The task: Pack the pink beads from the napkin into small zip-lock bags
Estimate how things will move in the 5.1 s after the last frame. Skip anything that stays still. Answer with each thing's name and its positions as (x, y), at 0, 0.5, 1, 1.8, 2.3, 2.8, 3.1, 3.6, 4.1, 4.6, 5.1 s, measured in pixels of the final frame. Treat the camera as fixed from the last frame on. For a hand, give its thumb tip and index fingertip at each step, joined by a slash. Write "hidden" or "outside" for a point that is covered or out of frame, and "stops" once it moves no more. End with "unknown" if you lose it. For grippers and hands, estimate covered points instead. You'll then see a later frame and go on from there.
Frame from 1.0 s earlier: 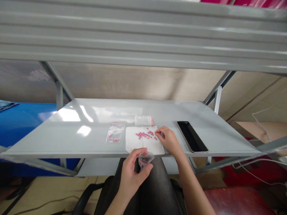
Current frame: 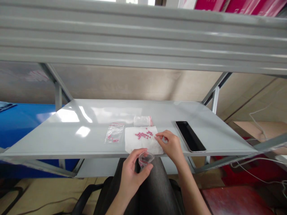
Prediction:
small clear zip-lock bag: (145, 160) (145, 160) (144, 160) (143, 160) (145, 164) (143, 168) (143, 168) (147, 171) (129, 172) (107, 133) (113, 131)
pinch of pink beads: (156, 137) (155, 141) (155, 136) (144, 154) hidden hidden hidden hidden hidden hidden hidden
left hand: (150, 164)/(146, 151) (150, 163)/(147, 150) (150, 163)/(147, 151) (149, 161)/(146, 150) (144, 166)/(140, 154) (134, 162)/(135, 170) (141, 171)/(144, 159) (137, 163)/(142, 173) (116, 163)/(120, 176) (112, 120)/(111, 124) (140, 123)/(140, 120)
right hand: (158, 136)/(156, 136) (155, 140)/(155, 142) (156, 136)/(155, 137) (148, 155)/(143, 156) (156, 164)/(152, 166) (155, 162)/(161, 167) (157, 161)/(166, 170) (155, 163)/(159, 178) (144, 167)/(153, 180) (123, 125)/(120, 125) (149, 126)/(141, 120)

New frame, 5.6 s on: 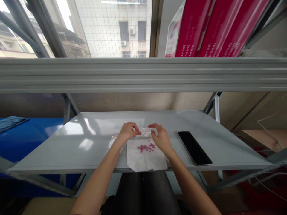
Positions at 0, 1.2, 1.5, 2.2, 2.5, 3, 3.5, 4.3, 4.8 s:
small clear zip-lock bag: (145, 132) (148, 163) (147, 170) (147, 176) (147, 181) (147, 180) (152, 178) (148, 189) (146, 180)
left hand: (141, 130)/(139, 129) (134, 173)/(143, 172) (134, 178)/(141, 176) (148, 181)/(144, 195) (148, 184)/(145, 201) (143, 189)/(144, 201) (142, 194)/(145, 196) (150, 198)/(154, 176) (141, 180)/(148, 170)
right hand: (153, 132)/(148, 127) (158, 158)/(159, 165) (157, 169)/(157, 174) (138, 189)/(146, 193) (139, 195)/(149, 196) (148, 193)/(148, 198) (156, 184)/(158, 189) (151, 181)/(157, 181) (148, 186)/(149, 188)

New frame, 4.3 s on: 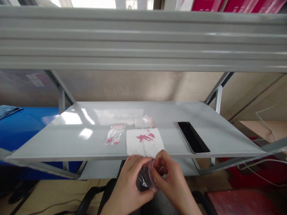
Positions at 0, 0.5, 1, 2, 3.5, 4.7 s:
small clear zip-lock bag: (147, 176) (145, 167) (146, 167) (140, 176) (139, 154) (139, 154)
left hand: (149, 183)/(154, 164) (140, 167)/(147, 158) (139, 168)/(146, 161) (150, 192)/(150, 165) (145, 157)/(142, 143) (145, 156)/(143, 144)
right hand: (150, 168)/(156, 169) (147, 173)/(149, 175) (150, 175)/(149, 179) (148, 180)/(146, 187) (152, 137)/(150, 138) (151, 138)/(149, 138)

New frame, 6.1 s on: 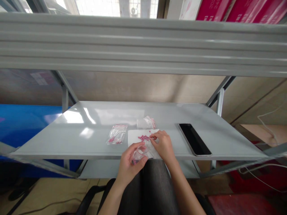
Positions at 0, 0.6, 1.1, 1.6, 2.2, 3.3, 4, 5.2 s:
small clear zip-lock bag: (140, 154) (139, 155) (145, 165) (148, 170) (148, 173) (112, 136) (115, 135) (115, 135)
small clear zip-lock bag: hidden hidden hidden hidden hidden hidden (145, 122) (144, 158)
pinch of pink beads: (150, 137) (143, 148) hidden hidden hidden hidden hidden hidden
left hand: (146, 156)/(144, 144) (146, 156)/(144, 144) (144, 163)/(143, 150) (141, 164)/(137, 160) (142, 163)/(145, 171) (108, 125)/(111, 124) (146, 125)/(146, 122) (128, 166)/(135, 162)
right hand: (151, 138)/(149, 139) (145, 149)/(141, 151) (155, 164)/(153, 166) (154, 161)/(157, 158) (152, 164)/(152, 167) (123, 129)/(119, 126) (153, 130)/(145, 120) (155, 158)/(155, 162)

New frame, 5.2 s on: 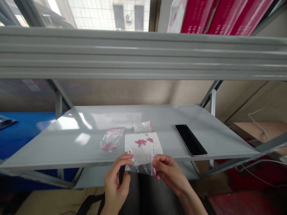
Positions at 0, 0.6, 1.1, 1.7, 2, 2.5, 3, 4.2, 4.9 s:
small clear zip-lock bag: (141, 162) (145, 169) (146, 169) (148, 174) (146, 176) (139, 173) (137, 166) (136, 169) (135, 167)
left hand: (125, 171)/(132, 166) (144, 170)/(142, 184) (141, 178)/(139, 195) (154, 192)/(150, 160) (148, 183)/(151, 160) (148, 179)/(150, 161) (143, 169)/(142, 154) (143, 168)/(141, 154) (141, 168)/(139, 155)
right hand: (152, 161)/(153, 166) (137, 180)/(144, 181) (144, 177)/(149, 184) (147, 179)/(155, 179) (148, 172)/(157, 172) (150, 174)/(147, 183) (148, 168)/(141, 169) (145, 145)/(144, 147) (142, 147)/(140, 149)

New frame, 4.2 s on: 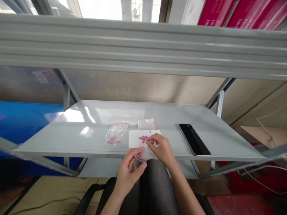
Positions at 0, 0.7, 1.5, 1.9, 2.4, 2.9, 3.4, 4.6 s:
pinch of pink beads: (147, 141) (142, 143) (142, 142) (143, 142) (151, 136) (147, 139) (146, 139) (142, 153)
right hand: (148, 141)/(147, 143) (145, 143)/(143, 145) (144, 143)/(142, 144) (145, 142)/(143, 143) (152, 137)/(149, 138) (148, 139)/(147, 141) (148, 139)/(146, 141) (143, 153)/(141, 156)

